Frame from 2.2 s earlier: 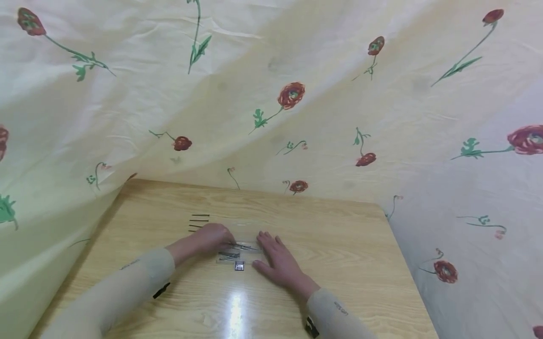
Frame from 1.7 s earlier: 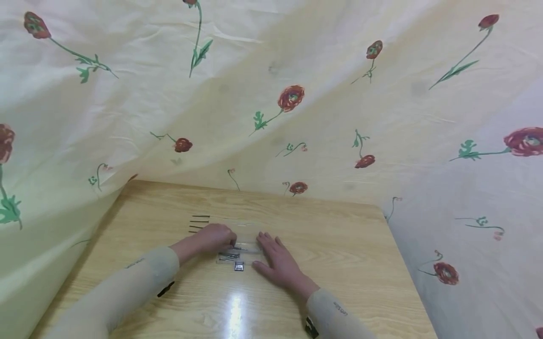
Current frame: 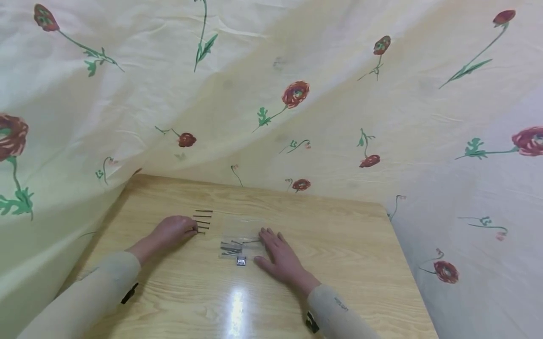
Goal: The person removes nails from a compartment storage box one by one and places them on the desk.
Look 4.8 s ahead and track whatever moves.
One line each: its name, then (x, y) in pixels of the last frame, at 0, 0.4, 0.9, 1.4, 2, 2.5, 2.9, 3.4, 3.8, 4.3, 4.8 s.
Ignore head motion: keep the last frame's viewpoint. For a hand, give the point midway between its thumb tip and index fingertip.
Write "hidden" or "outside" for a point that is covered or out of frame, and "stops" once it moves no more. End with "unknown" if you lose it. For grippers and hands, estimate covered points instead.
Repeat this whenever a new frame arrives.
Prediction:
thin black nail: hidden hidden hidden hidden hidden hidden hidden (239, 242) (239, 242) (237, 238) (220, 225)
left hand: (205, 234) (208, 230) (207, 229) (217, 227) (240, 237) (242, 241) (243, 242) (242, 242) (242, 243) (242, 239) (224, 225)

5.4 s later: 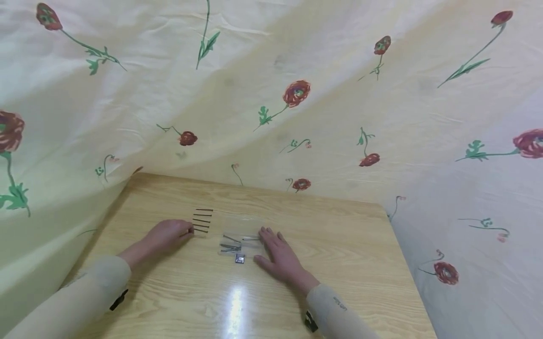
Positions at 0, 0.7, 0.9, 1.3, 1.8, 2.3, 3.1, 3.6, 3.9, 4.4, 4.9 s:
left hand: (201, 236) (202, 235) (203, 235) (209, 229) (236, 229) (243, 236) stops

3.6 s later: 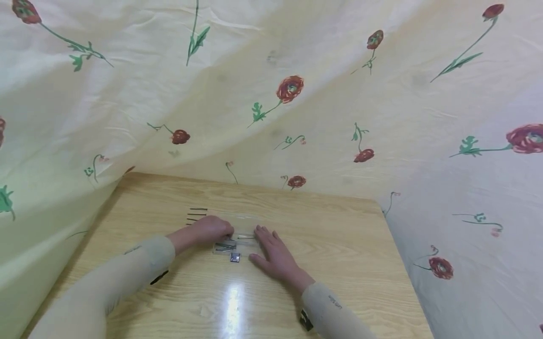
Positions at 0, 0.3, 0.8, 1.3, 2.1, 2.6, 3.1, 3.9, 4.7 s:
thin black nail: (231, 239) (232, 239) (233, 239) (237, 235) (202, 221) (195, 240) (195, 243) hidden hidden
left hand: (236, 240) (236, 237) (236, 238) (239, 236) (210, 221) (200, 239) (201, 242) (217, 234) (248, 235)

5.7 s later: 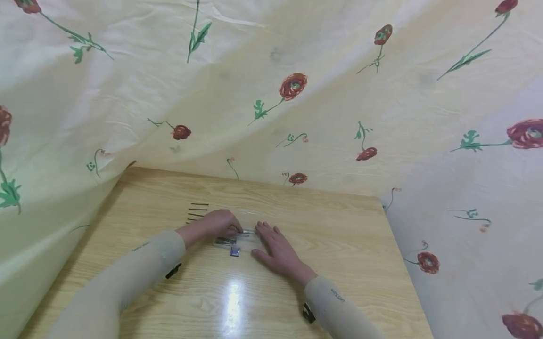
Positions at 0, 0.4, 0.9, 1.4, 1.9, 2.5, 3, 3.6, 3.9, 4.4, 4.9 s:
thin black nail: hidden (243, 234) (243, 234) (244, 232) (233, 227) (199, 226) (194, 246) stops
left hand: (247, 234) (246, 235) (244, 235) (244, 234) (237, 226) (203, 228) (195, 244) (193, 245) (195, 243) (217, 233) (246, 230)

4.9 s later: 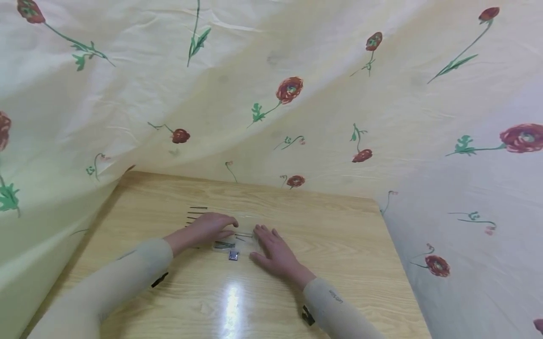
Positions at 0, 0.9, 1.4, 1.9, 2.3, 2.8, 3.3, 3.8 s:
thin black nail: (244, 234) (247, 235) (247, 235) (247, 235) (243, 231) (212, 226) (192, 239) (190, 255)
left hand: (244, 231) (251, 239) (250, 239) (249, 239) (244, 231) (214, 226) (195, 241) (191, 256)

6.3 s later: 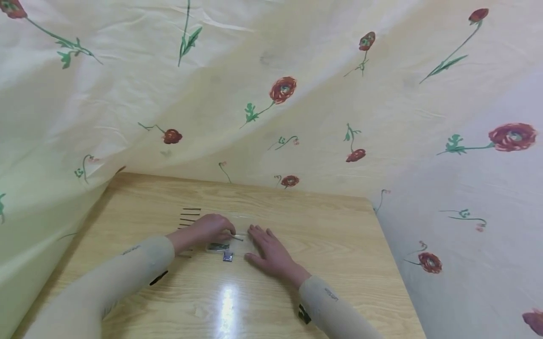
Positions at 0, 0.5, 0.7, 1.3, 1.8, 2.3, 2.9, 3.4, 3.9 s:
thin black nail: (237, 238) (238, 238) (238, 239) (237, 239) (232, 227) (195, 239) (186, 265) stops
left hand: (241, 238) (244, 239) (244, 240) (244, 239) (238, 229) (202, 240) (191, 266) (188, 264) (189, 262)

